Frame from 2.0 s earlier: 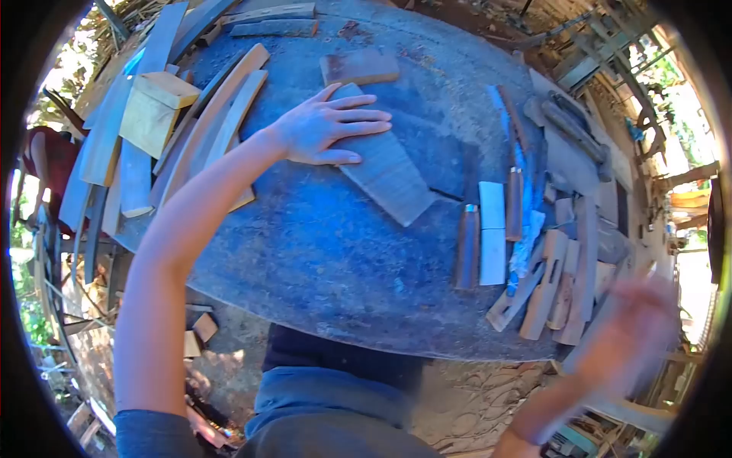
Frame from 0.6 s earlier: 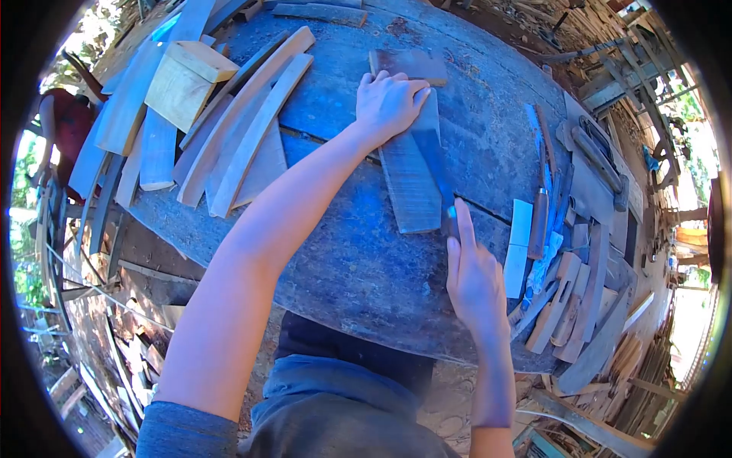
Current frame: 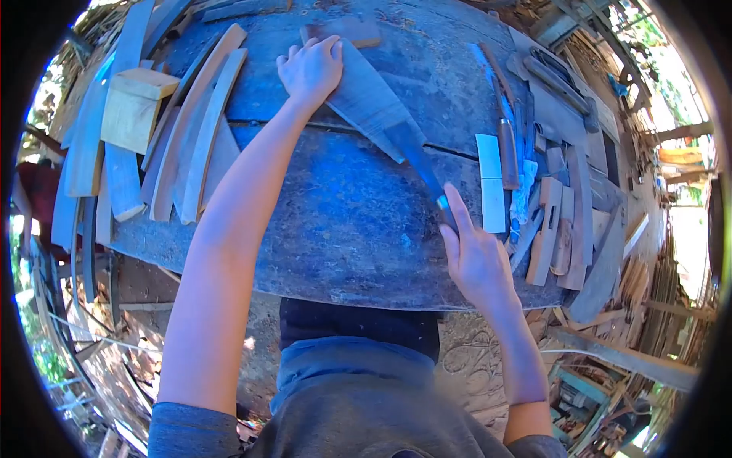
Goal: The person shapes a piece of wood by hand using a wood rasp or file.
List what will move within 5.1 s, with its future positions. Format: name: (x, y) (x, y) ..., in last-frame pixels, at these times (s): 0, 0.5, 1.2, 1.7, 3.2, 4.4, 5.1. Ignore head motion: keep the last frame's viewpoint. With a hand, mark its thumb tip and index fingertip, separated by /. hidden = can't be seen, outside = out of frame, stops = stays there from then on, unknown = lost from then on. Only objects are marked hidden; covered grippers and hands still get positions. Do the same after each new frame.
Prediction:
flat rasp with wooden handle: (439, 196) (443, 201) (416, 138) (414, 133) (406, 158) (419, 139) (405, 98)
left hand: (339, 45)/(335, 37) (338, 42)/(333, 36) (343, 38)/(343, 34) (334, 32)/(331, 38) (317, 21)/(331, 38) (306, 22)/(332, 39) (314, 23)/(325, 39)
right hand: (445, 226)/(453, 182) (442, 222)/(450, 180) (424, 168)/(429, 132) (419, 150)/(425, 119) (416, 182)/(416, 145) (424, 153)/(427, 126) (417, 125)/(419, 96)

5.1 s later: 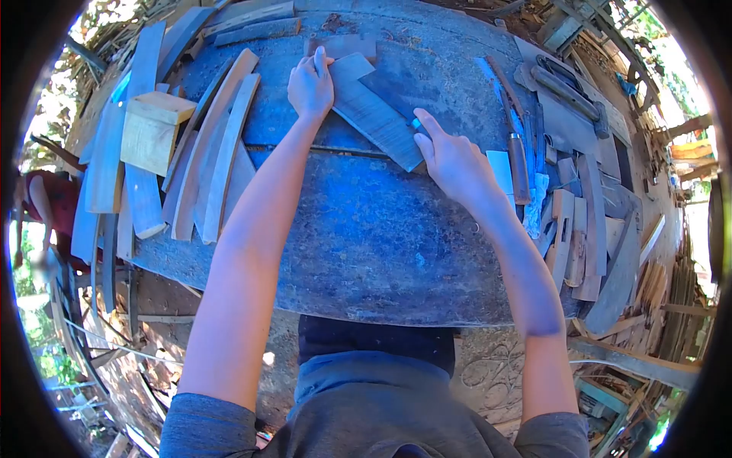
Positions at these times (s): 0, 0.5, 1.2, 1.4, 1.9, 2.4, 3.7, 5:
tapered wooden board: (371, 111) (376, 105) (375, 153) (375, 148) (383, 139) (383, 131) (380, 135) (380, 137)
flat rasp with wooden handle: (413, 120) (453, 175) (481, 195) (480, 194) (491, 209) (405, 195) (391, 135) (396, 113)
left hand: (322, 48)/(334, 63) (330, 51)/(326, 58) (395, 236)/(355, 187) (398, 220)/(368, 174) (349, 106)/(355, 90) (320, 81)/(321, 76) (322, 80)/(330, 77) (352, 113)/(329, 98)
right hand: (426, 147)/(428, 117) (464, 200)/(467, 166) (484, 216)/(491, 187) (484, 217)/(491, 187) (491, 239)/(500, 203) (423, 229)/(418, 188) (408, 163)/(403, 129) (408, 137)/(408, 108)

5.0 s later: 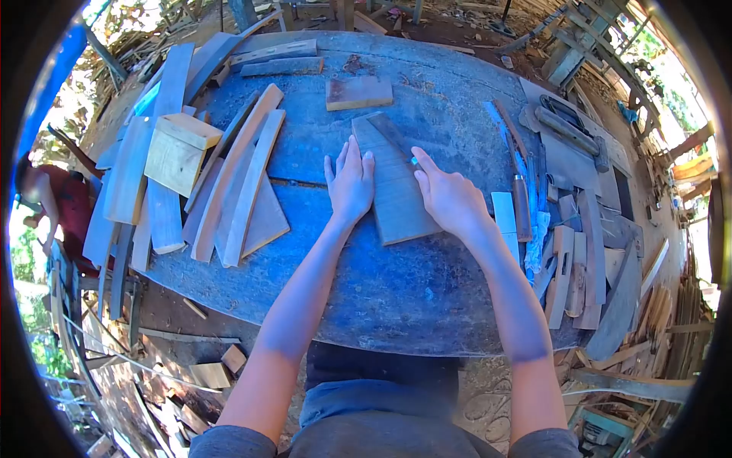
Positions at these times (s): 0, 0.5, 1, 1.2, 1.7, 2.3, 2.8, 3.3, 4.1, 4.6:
flat rasp with wooden handle: (412, 158) (410, 158) (413, 179) (393, 151) (393, 151) (413, 174) (400, 158) (396, 148) (416, 158) (451, 205)
right hand: (422, 181)/(422, 153) (417, 179)/(417, 153) (419, 193)/(417, 167) (402, 169)/(400, 145) (402, 169)/(400, 146) (420, 189)/(419, 166) (410, 177)/(409, 154) (405, 166)/(404, 141) (426, 178)/(424, 154) (459, 229)/(461, 197)

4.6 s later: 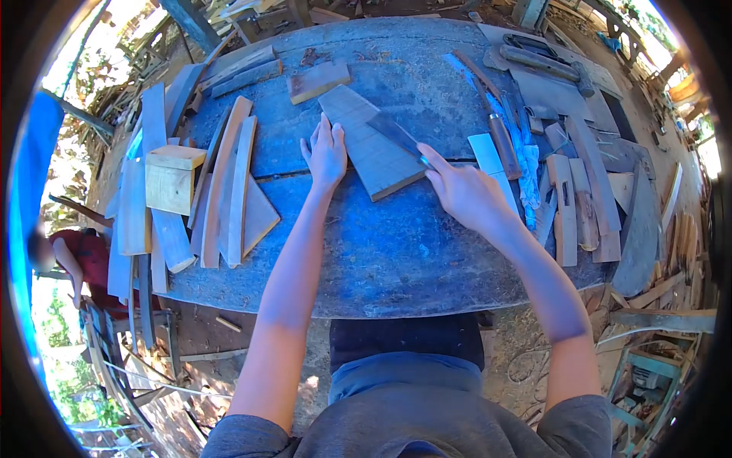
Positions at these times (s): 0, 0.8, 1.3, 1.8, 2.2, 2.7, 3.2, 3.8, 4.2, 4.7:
flat rasp with wooden handle: (421, 157) (428, 161) (408, 136) (399, 125) (390, 115) (381, 108) (374, 115) (415, 153) (403, 129) (413, 132)
left hand: (338, 124)/(320, 114) (340, 111)/(321, 96) (341, 114)/(325, 99) (338, 112)/(324, 100) (338, 112)/(324, 101) (334, 112)/(325, 102) (334, 113)/(326, 107) stops
right hand: (434, 178)/(430, 147) (434, 175)/(430, 146) (415, 148)/(410, 123) (407, 136)/(404, 117) (400, 129)/(397, 110) (391, 122)/(388, 103) (383, 129)/(381, 110) (423, 166)/(420, 148) (412, 140)/(408, 121) (420, 144)/(416, 120)

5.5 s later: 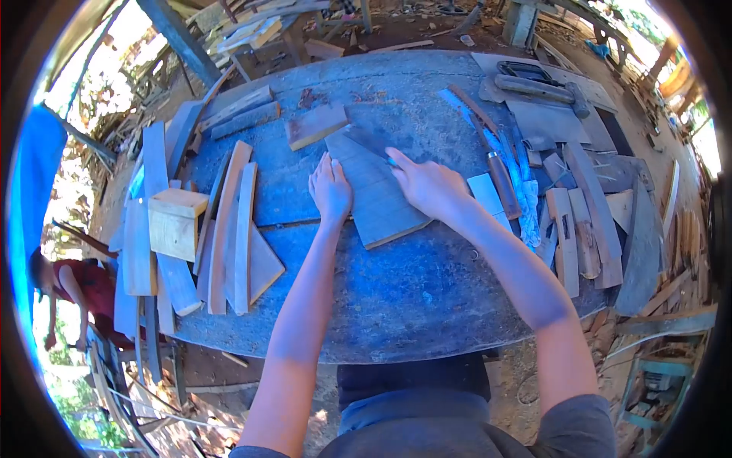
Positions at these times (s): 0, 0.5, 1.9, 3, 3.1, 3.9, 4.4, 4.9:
flat rasp with wooden handle: (388, 159) (390, 161) (443, 214) (411, 177) (399, 166) (429, 196) (426, 195) (446, 229)
right hand: (401, 176)/(398, 154) (403, 179)/(398, 154) (448, 228)/(442, 197) (423, 197)/(417, 168) (414, 186)/(408, 159) (437, 211)/(430, 181) (433, 208)/(428, 180) (453, 239)/(444, 206)

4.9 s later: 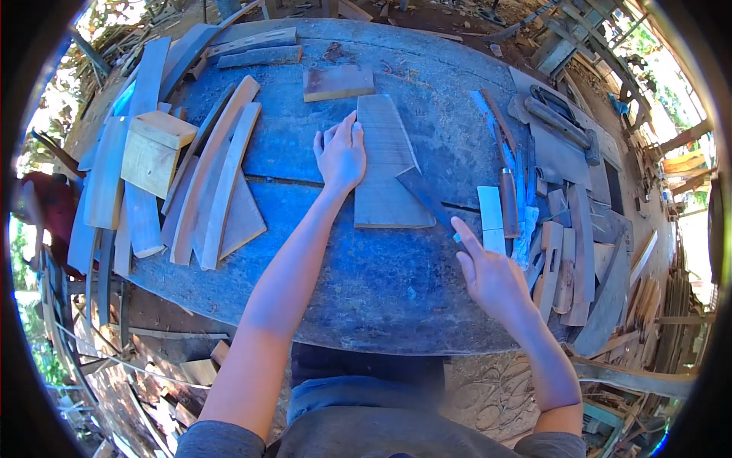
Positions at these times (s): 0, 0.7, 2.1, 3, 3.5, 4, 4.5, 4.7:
tapered wooden board: (388, 164) (387, 164) (385, 172) (384, 173) (387, 174) (347, 168) (353, 187) (353, 193)
flat rasp with wooden handle: (453, 232) (434, 180) (454, 207) (437, 201) (472, 171) (461, 200) stops
left hand: (357, 126)/(355, 113) (358, 123)/(354, 109) (408, 195)/(379, 134) (408, 195)/(378, 136) (404, 201)/(381, 137) (317, 170)/(334, 144) (320, 181)/(348, 162) (320, 179)/(354, 162)
right hand: (458, 244)/(457, 208) (441, 203)/(442, 170) (454, 233)/(463, 195) (442, 223)/(450, 189) (468, 194)/(474, 175) (458, 224)/(470, 205) stops

